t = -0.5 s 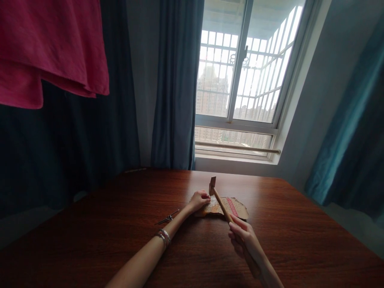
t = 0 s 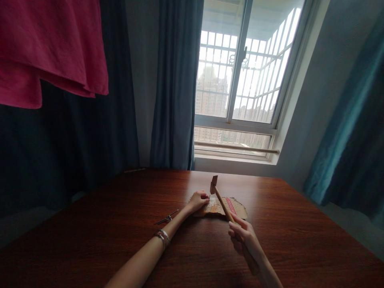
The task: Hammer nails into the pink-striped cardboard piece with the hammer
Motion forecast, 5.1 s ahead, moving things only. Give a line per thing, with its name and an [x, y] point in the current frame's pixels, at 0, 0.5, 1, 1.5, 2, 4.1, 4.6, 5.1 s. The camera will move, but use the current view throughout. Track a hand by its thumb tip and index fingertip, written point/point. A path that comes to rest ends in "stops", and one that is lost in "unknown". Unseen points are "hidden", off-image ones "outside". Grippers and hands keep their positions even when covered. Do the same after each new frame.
wooden-handled hammer: [230, 218] [249, 216] [255, 223] [256, 223] [258, 226] stops
left hand: [210, 200]/[209, 201] [209, 200]/[210, 201] [208, 201]/[210, 201] [208, 201]/[209, 199] [207, 201]/[209, 199] [175, 212]/[175, 209] [177, 211]/[178, 208] [187, 189]/[187, 189]
right hand: [230, 222]/[227, 211] [245, 221]/[247, 210] [254, 228]/[252, 220] [255, 230]/[256, 230] [258, 230]/[261, 232] [219, 206]/[213, 207] [219, 206]/[214, 207] [213, 204]/[209, 204]

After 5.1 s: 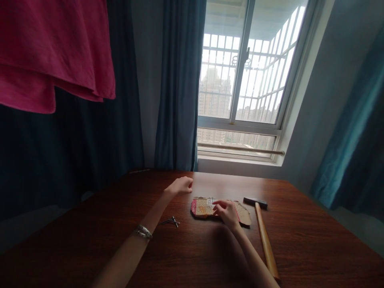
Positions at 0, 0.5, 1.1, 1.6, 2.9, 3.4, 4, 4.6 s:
small metal nail: [191, 190] [214, 195] [215, 196] [223, 193] [214, 200] stops
left hand: [190, 190]/[190, 190] [212, 192]/[212, 192] [215, 202]/[217, 199] [213, 201]/[216, 195] [210, 205]/[212, 200] [210, 204]/[212, 198] [214, 202]/[214, 198] [215, 200]/[214, 199]
right hand: [216, 206]/[212, 205] [216, 198]/[211, 200] [218, 197]/[218, 199] [222, 195]/[220, 195] [217, 199]/[214, 199] [216, 200]/[212, 201] stops

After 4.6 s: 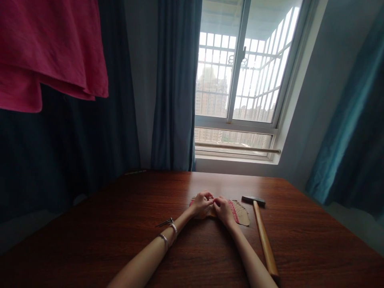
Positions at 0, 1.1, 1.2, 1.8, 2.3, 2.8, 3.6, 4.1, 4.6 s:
wooden-handled hammer: [262, 228] [262, 228] [262, 228] [264, 225] [249, 212] [237, 214] [235, 215] [231, 217] hidden
right hand: [215, 202]/[211, 203] [255, 205]/[260, 204] [259, 215]/[270, 216] [262, 220]/[262, 220] [242, 204]/[243, 206] [234, 207]/[234, 210] [230, 209]/[230, 212] [226, 210]/[226, 213] unknown

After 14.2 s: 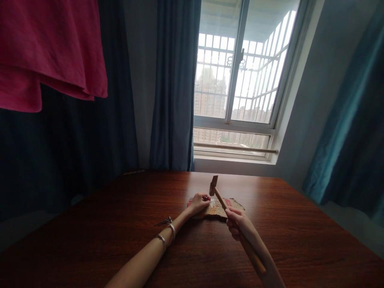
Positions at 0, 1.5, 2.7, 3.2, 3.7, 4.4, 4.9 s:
wooden-handled hammer: [230, 215] [243, 216] [255, 221] [257, 221] [258, 222] [259, 225] [259, 225]
left hand: [210, 201]/[211, 201] [209, 201]/[210, 202] [208, 202]/[209, 202] [208, 202]/[210, 202] [208, 202]/[210, 202] [213, 201]/[210, 188] [179, 198]/[175, 197]
right hand: [225, 209]/[225, 213] [235, 211]/[235, 209] [251, 218]/[254, 218] [254, 218]/[259, 220] [255, 217]/[260, 219] [234, 216]/[230, 211] [234, 216]/[230, 216]

